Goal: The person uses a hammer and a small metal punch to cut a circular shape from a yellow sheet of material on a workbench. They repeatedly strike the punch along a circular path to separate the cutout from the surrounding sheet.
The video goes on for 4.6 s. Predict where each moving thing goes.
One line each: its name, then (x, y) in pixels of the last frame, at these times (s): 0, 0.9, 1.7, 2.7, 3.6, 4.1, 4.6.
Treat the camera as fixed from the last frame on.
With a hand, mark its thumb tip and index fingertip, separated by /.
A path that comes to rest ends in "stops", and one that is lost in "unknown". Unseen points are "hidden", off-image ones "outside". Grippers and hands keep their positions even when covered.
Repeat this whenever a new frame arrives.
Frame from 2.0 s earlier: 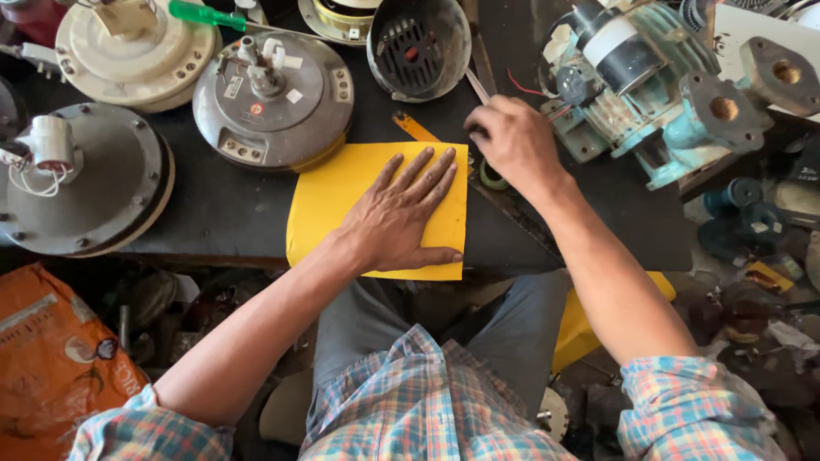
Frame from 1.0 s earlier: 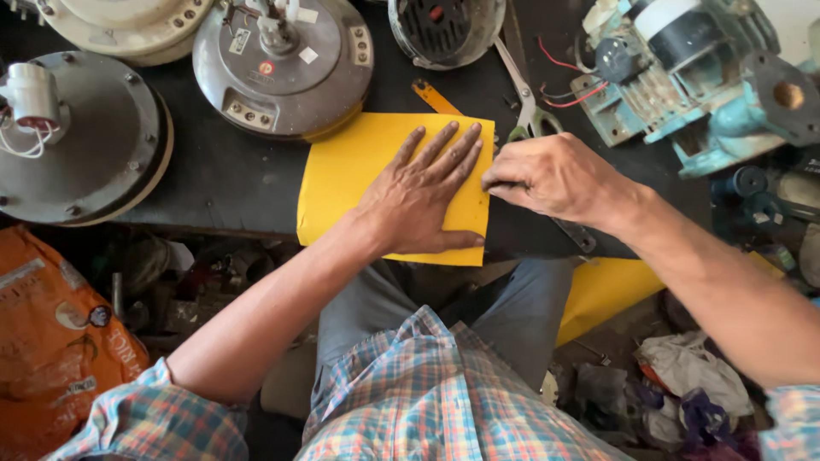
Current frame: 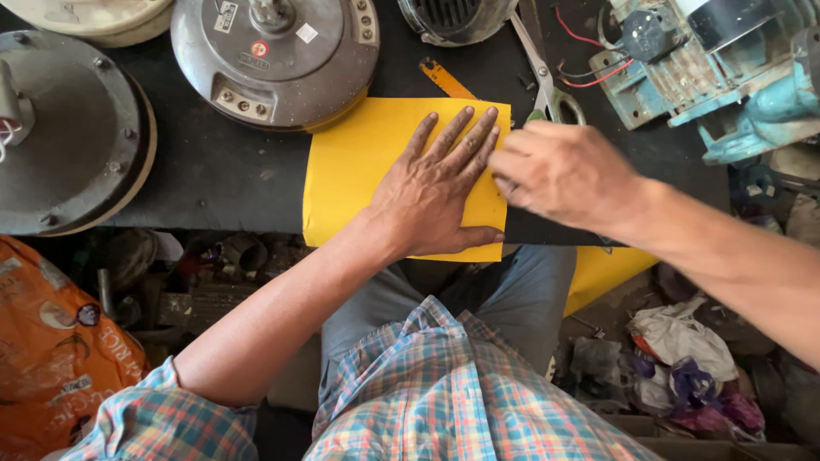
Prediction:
yellow sheet: (404, 177) (418, 176) (440, 181) (417, 183) (403, 182) stops
small dark bolt: (496, 175) (479, 122) hidden (499, 183) (506, 189) stops
right hand: (501, 183)/(515, 173) (514, 139)/(506, 123) (523, 128)/(515, 117) (519, 198)/(519, 184) (514, 203)/(512, 197) (512, 205)/(509, 188) (506, 204)/(516, 183)

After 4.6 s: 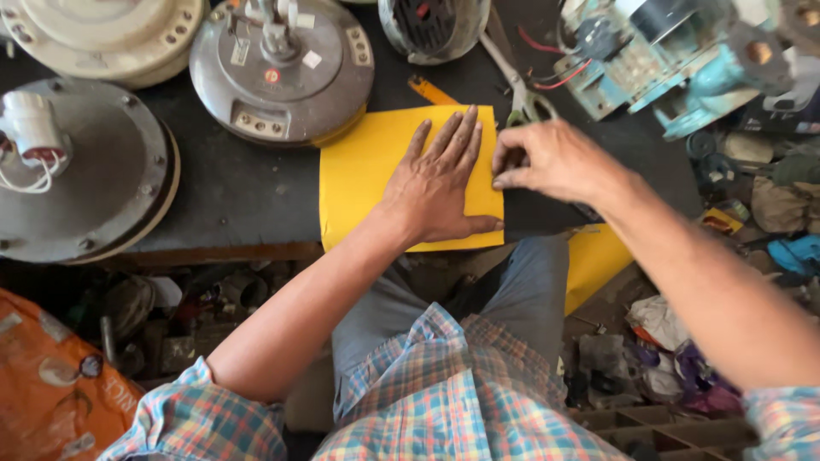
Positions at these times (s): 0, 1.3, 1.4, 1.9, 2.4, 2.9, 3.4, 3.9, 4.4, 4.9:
yellow sheet: (407, 178) (413, 163) (413, 162) (413, 164) (421, 171) (423, 174) (435, 163) (435, 163) (452, 156) (456, 147)
small dark bolt: hidden (454, 94) (454, 98) (483, 68) hidden hidden hidden hidden hidden hidden
left hand: (498, 229)/(473, 125) (489, 190)/(473, 147) (486, 192)/(472, 147) (495, 228)/(479, 148) (477, 208)/(487, 153) (481, 215)/(503, 161) (473, 226)/(513, 169) (478, 221)/(521, 169) (483, 228)/(529, 184) (468, 229)/(523, 177)
right hand: (497, 188)/(503, 169) (452, 100)/(457, 85) (454, 100)/(457, 90) (480, 69)/(487, 49) (460, 114)/(458, 94) (460, 133)/(443, 100) (483, 137)/(476, 112) (472, 133)/(463, 97) (501, 144)/(492, 108) (493, 97)/(501, 75)

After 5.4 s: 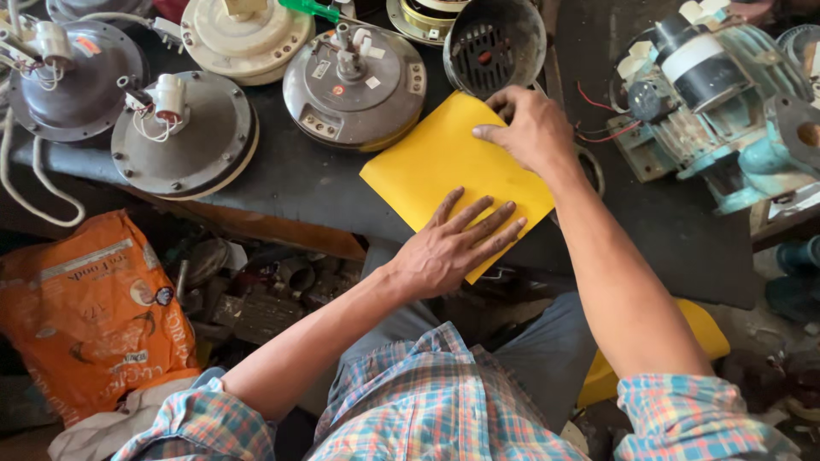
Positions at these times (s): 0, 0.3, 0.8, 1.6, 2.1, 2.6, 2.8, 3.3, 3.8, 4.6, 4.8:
yellow sheet: (460, 183) (461, 176) (450, 166) (462, 214) (469, 272) (459, 204) (447, 176) (448, 161) (446, 159) (452, 169) (447, 174)
left hand: (471, 263)/(523, 221) (475, 256)/(521, 222) (480, 256)/(516, 221) (468, 290)/(485, 265) (443, 317)/(456, 302) (469, 276)/(501, 248) (474, 254)/(506, 213) (469, 243)/(506, 204) (458, 239)/(495, 193) (455, 221)/(496, 182) (469, 218)/(511, 173)
right hand: (477, 133)/(494, 109) (472, 112)/(489, 92) (440, 104)/(462, 77) (487, 222)/(482, 212) (520, 285)/(517, 275) (504, 182)/(503, 165) (505, 120)/(509, 96) (528, 209)/(529, 191) (501, 231)/(506, 222) (509, 239)/(500, 226) (506, 237)/(496, 229)

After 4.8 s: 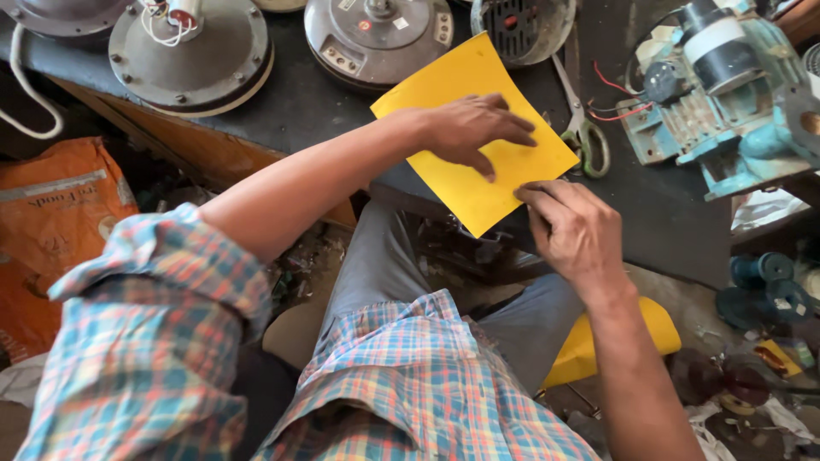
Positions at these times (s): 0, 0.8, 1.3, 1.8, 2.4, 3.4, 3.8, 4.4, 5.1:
yellow sheet: (474, 133) (473, 137) (474, 134) (496, 122) (519, 136) (548, 125) (551, 126) (560, 141) (549, 138)
left hand: (486, 184)/(536, 142) (514, 210)/(544, 96) (513, 210)/(550, 95) (489, 212)/(563, 98) (504, 221)/(548, 118) (527, 175)/(537, 170) (505, 186)/(515, 177) (501, 191)/(566, 164) (483, 193)/(610, 119)
right hand: (532, 203)/(524, 193) (584, 169)/(592, 142) (546, 164)/(577, 124) (545, 183)/(584, 145) (554, 198)/(584, 165) (597, 145)/(612, 127) (600, 151)/(618, 128) (600, 172)/(612, 159) (616, 148)/(623, 133)

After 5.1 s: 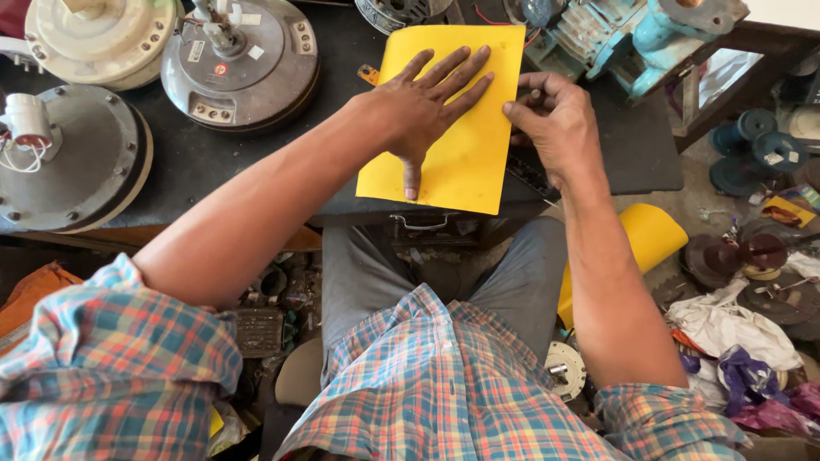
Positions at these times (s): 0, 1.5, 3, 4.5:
yellow sheet: (441, 119) (446, 113) (442, 121) (448, 146)
left hand: (401, 197)/(490, 77) (420, 172)/(446, 151) (425, 172)/(451, 153) (428, 192)/(461, 143)
right hand: (508, 103)/(511, 84) (505, 67)/(509, 40) (415, 76)/(445, 36) (408, 79)/(373, 21)

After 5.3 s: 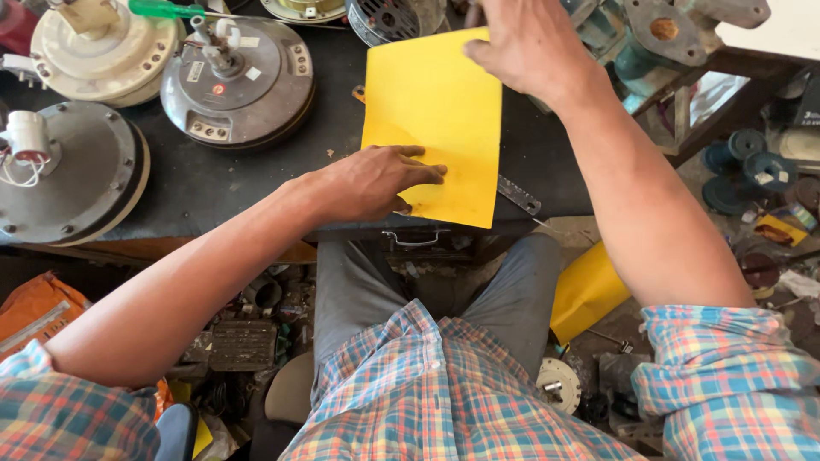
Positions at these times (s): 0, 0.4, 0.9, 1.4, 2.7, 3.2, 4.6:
yellow sheet: (433, 128) (434, 140) (422, 144) (426, 147) (427, 146) stops
small dark bolt: hidden (440, 100) (429, 131) stops
left hand: (410, 215)/(442, 177) (410, 217)/(444, 176) (403, 197)/(443, 174) (410, 194)/(442, 181) (428, 196)/(444, 188) stops
right hand: (468, 43)/(479, 17) (450, 112)/(444, 79) (434, 135)/(432, 119) (430, 139)/(426, 132) (426, 138)/(425, 122) (432, 141)/(434, 127) (430, 136)/(431, 128)

